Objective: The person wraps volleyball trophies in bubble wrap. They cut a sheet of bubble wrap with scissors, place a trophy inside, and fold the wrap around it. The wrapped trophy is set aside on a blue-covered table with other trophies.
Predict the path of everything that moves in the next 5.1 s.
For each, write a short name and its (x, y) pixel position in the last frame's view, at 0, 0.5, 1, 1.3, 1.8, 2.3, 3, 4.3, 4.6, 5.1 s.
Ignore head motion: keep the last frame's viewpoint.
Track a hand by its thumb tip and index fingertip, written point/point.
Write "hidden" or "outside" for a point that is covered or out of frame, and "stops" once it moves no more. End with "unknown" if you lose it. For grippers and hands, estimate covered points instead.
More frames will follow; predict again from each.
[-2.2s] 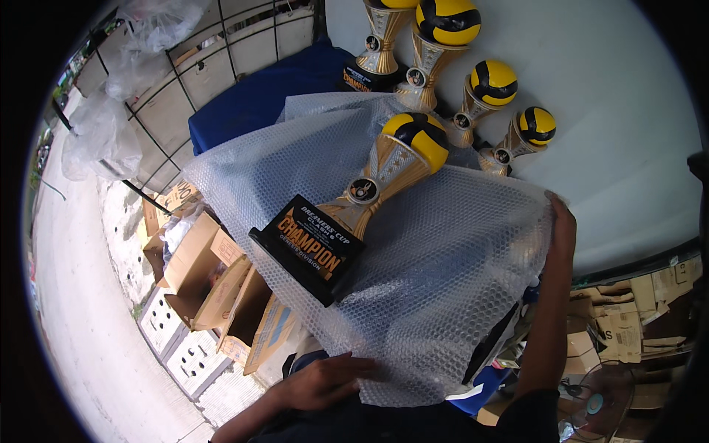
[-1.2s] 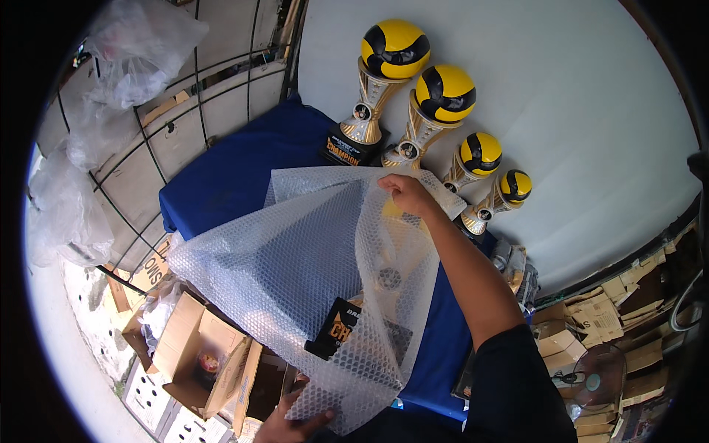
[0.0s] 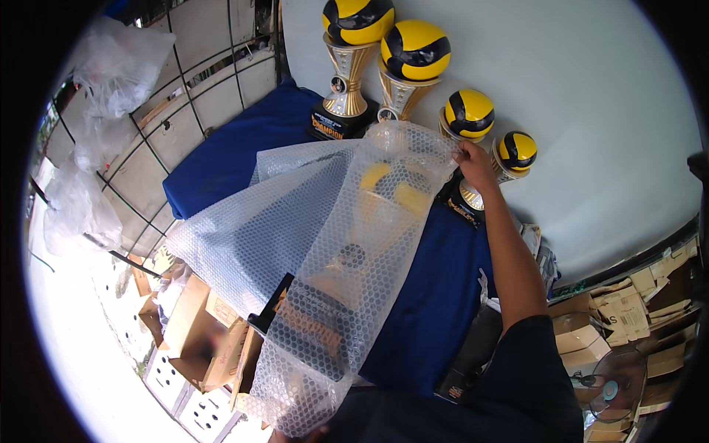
gold volleyball trophy with black base: (348, 264) (348, 264) (348, 264) (348, 264) (348, 264) (348, 264) (348, 264) (351, 262) (348, 256) (362, 263)
sheet of bubble wrap: (315, 248) (327, 246) (309, 252) (308, 255) (295, 264) (296, 265) (318, 259) (305, 245) (307, 241) (318, 254)
left hand: (316, 431)/(312, 410) (306, 431)/(307, 418) (268, 403)/(259, 383) (252, 397)/(251, 377) (285, 395)/(277, 374) (255, 348)/(259, 338) (254, 330)/(246, 316) (279, 328)/(270, 300) (259, 308)/(262, 289) (285, 342)/(300, 319)
right hand: (452, 154)/(456, 148) (452, 149)/(461, 146) (396, 159)/(397, 152) (388, 165)/(388, 157) (363, 179)/(344, 166) (370, 173)/(369, 168) (382, 163)/(386, 152) (382, 320)/(402, 303) (380, 323)/(376, 315) (395, 351)/(393, 335)

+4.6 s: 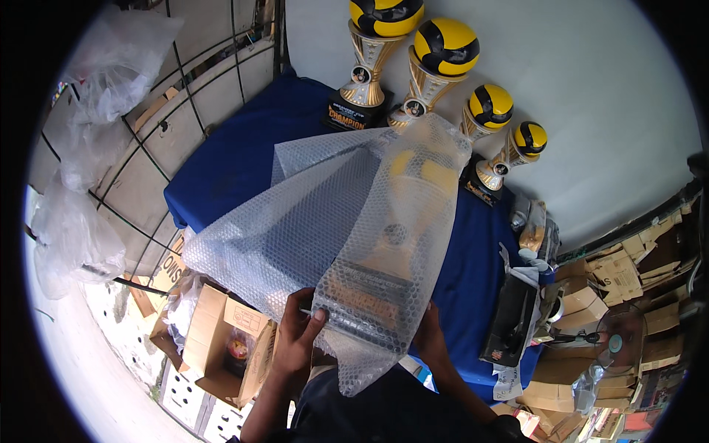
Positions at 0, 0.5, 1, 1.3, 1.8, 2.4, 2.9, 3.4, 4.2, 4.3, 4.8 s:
gold volleyball trophy with black base: (393, 244) (408, 249) (417, 257) (414, 259) (394, 265) (417, 252) (422, 253) (415, 244) (421, 252) (422, 255) (415, 261)
sheet of bubble wrap: (349, 235) (360, 246) (368, 250) (368, 252) (357, 256) (370, 256) (376, 253) (367, 236) (379, 242) (382, 247) (381, 262)
left hand: (326, 312)/(316, 291) (354, 340)/(351, 314) (371, 358)/(374, 321) (353, 358)/(361, 329) (333, 356)/(341, 311) (393, 363)/(384, 325) (336, 207)/(327, 181) (351, 170)/(340, 148) (329, 184)/(323, 169) (348, 260)/(345, 247) (373, 363)/(367, 353)
right hand: (425, 303)/(414, 296) (444, 326)/(436, 312) (461, 328)/(473, 300) (449, 369)/(474, 306) (411, 375)/(449, 339) (473, 352)/(495, 326) (472, 359)/(493, 326) (444, 371)/(481, 330) (449, 371)/(502, 324) (482, 365)/(506, 319) (466, 353)/(480, 324)

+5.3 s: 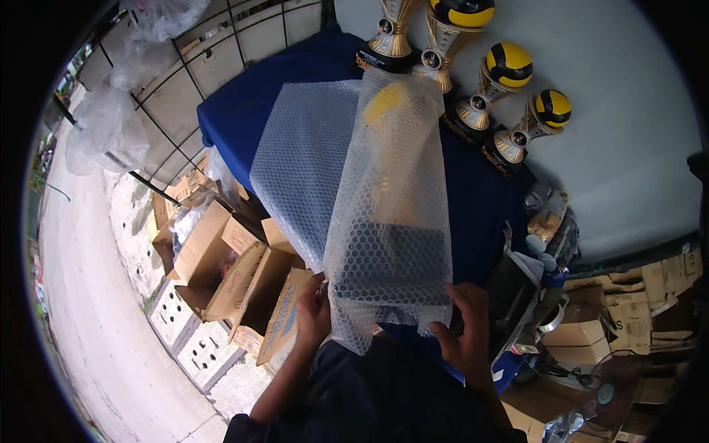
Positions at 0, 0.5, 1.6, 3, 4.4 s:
gold volleyball trophy with black base: (394, 197) (393, 192) (359, 193) (349, 185) (390, 190)
sheet of bubble wrap: (363, 195) (364, 200) (341, 189) (338, 198) (383, 202)
left hand: (330, 284)/(331, 270) (348, 296)/(342, 274) (324, 282)/(314, 254) (296, 281)/(307, 274) (357, 273)/(374, 270)
right hand: (430, 320)/(453, 282) (429, 305)/(447, 286) (319, 332)/(314, 295) (436, 293)/(433, 244) (445, 250)/(447, 242)

